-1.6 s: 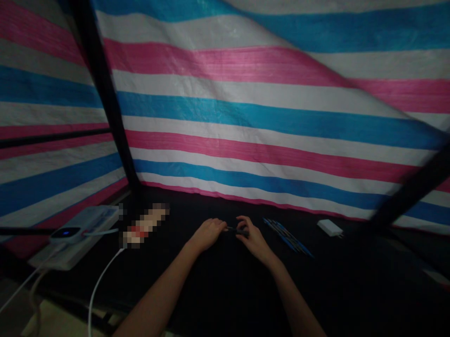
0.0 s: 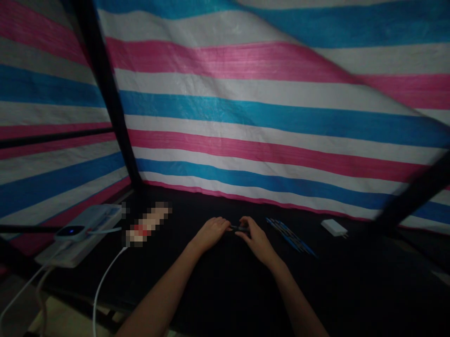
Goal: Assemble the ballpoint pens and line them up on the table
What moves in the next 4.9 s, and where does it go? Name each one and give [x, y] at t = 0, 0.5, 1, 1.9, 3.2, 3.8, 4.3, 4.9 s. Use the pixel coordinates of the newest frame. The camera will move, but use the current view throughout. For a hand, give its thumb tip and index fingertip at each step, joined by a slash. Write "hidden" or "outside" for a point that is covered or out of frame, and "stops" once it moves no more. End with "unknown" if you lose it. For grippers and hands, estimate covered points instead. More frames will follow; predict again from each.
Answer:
black ballpoint pen: [237, 228] [236, 228] [237, 228] [233, 228] [241, 233] [248, 233] [245, 236] [238, 218]
left hand: [229, 229]/[229, 229] [229, 229]/[230, 229] [230, 227]/[232, 225] [229, 230]/[234, 226] [164, 216]/[147, 206] [207, 213]/[205, 207] [209, 215]/[208, 213] [207, 216]/[206, 216]
right hand: [239, 230]/[237, 226] [237, 230]/[236, 229] [241, 227]/[238, 228] [233, 231]/[228, 223] [223, 240]/[227, 240] [229, 237]/[231, 241] [224, 244]/[228, 243] [259, 224]/[251, 216]

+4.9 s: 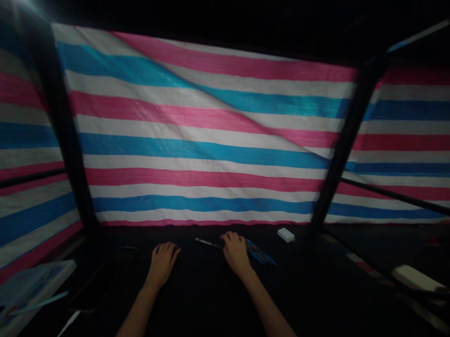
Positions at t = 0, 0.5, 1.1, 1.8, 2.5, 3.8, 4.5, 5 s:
left hand: [178, 249]/[178, 249] [183, 249]/[184, 245] [190, 253]/[192, 250] [191, 259]/[193, 261] [134, 254]/[116, 245] [191, 254]/[192, 258] stops
right hand: [228, 245]/[220, 239] [256, 257]/[255, 253] [204, 249]/[201, 247] [204, 257]/[200, 256] [202, 258]/[197, 257] [205, 256]/[202, 247] [209, 253]/[204, 248] [212, 254]/[207, 253]

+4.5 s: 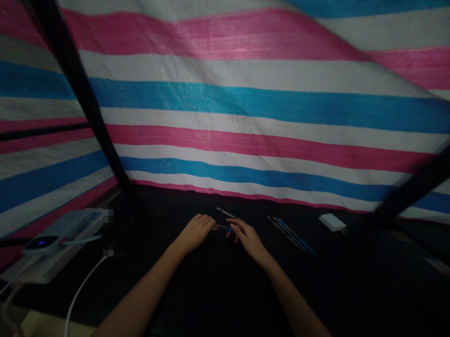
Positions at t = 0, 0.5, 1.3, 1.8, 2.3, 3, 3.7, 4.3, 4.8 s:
blue ballpoint pen: [227, 228] [228, 226] [228, 228] [229, 228] [228, 228] [230, 226] [227, 232] [255, 235] [258, 239]
left hand: [214, 227]/[214, 229] [211, 225]/[211, 228] [216, 229]/[214, 231] [215, 228]/[214, 229] [216, 228]/[214, 229] [217, 228]/[220, 223] [223, 238]/[226, 221] [213, 223]/[211, 219] [212, 222]/[208, 223]
right hand: [231, 227]/[226, 220] [234, 229]/[228, 226] [232, 230]/[229, 230] [232, 230]/[230, 224] [232, 228]/[229, 223] [234, 227]/[230, 226] [225, 231]/[221, 222] [232, 228]/[238, 237] [235, 229]/[238, 238]

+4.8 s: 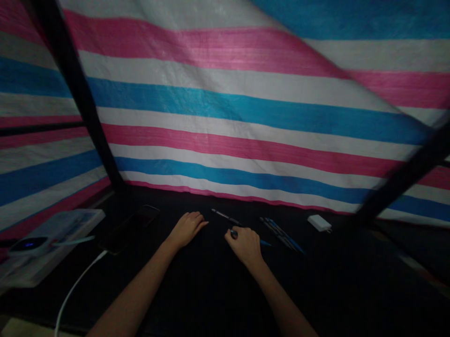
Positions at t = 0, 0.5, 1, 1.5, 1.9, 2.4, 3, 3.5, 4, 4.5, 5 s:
blue ballpoint pen: [251, 239] [249, 238] [248, 238] [225, 228] [225, 219] stops
black ballpoint pen: hidden hidden hidden hidden hidden [272, 228] [258, 219] [230, 227] [217, 232] [216, 233] [216, 237]
left hand: [207, 223]/[203, 224] [208, 223]/[203, 226] [207, 223]/[203, 225] [178, 210]/[178, 200] [153, 220]/[135, 210] [148, 227]/[139, 210] [159, 215]/[142, 205] [215, 227]/[216, 226] [167, 203]/[169, 195] [124, 218]/[132, 212] [137, 227]/[131, 213]
right hand: [229, 230]/[232, 238] [226, 231]/[231, 240] [226, 232]/[229, 238] [238, 231]/[232, 219] [237, 225]/[237, 223] [273, 230]/[277, 231] [260, 221]/[260, 223] [230, 228]/[227, 228] [224, 231]/[221, 233] [225, 232]/[221, 234] [222, 235]/[218, 237]

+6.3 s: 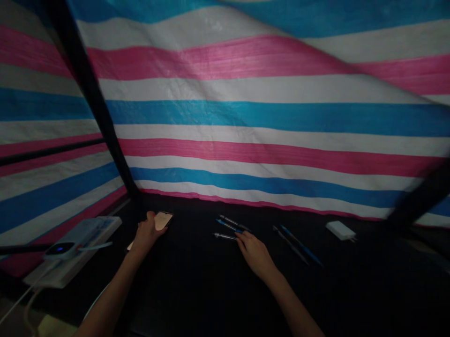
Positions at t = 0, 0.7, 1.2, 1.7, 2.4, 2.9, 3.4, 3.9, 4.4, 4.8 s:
black ballpoint pen: [231, 238] [233, 234] [232, 238] [230, 238] [229, 239] [231, 242] [245, 231] [235, 235] [233, 240] [233, 240]
left hand: [166, 227]/[157, 216] [221, 238]/[223, 231] [218, 238]/[220, 240] [219, 237]/[219, 239] [221, 240]/[220, 242] [222, 242]/[222, 243] [213, 231]/[214, 231] [220, 236]/[221, 236] [223, 241]/[224, 240] [223, 241]/[224, 240]
right hand: [239, 239]/[233, 234] [234, 236]/[229, 234] [234, 242]/[232, 234] [235, 237]/[229, 232] [234, 243]/[228, 235] [233, 246]/[231, 231] [251, 233]/[242, 230] [246, 235]/[237, 233] [239, 242]/[230, 237] [237, 239]/[233, 240]

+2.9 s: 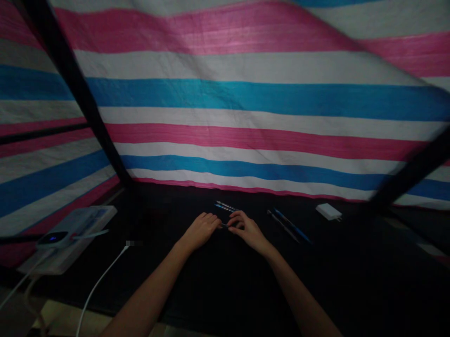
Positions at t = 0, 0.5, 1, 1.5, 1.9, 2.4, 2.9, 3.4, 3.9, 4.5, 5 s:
black ballpoint pen: [228, 226] [241, 215] [232, 219] [230, 224] [230, 224] [231, 222] [231, 223] [229, 221] [230, 223] [238, 222] [255, 227]
left hand: [219, 226]/[219, 227] [210, 216]/[211, 217] [217, 220]/[218, 220] [220, 225]/[221, 224] [220, 225]/[221, 224] [219, 224]/[219, 223] [219, 224]/[219, 224] [222, 223]/[223, 221] [220, 223]/[221, 224] [213, 214]/[213, 205] [215, 216]/[213, 218]
right hand: [230, 229]/[227, 216] [247, 217]/[238, 214] [242, 218]/[233, 217] [235, 225]/[227, 221] [234, 223]/[230, 224] [233, 224]/[231, 217] [232, 224]/[230, 217] [232, 224]/[228, 221] [236, 221]/[234, 230] [234, 220]/[232, 221] [236, 223]/[240, 232]

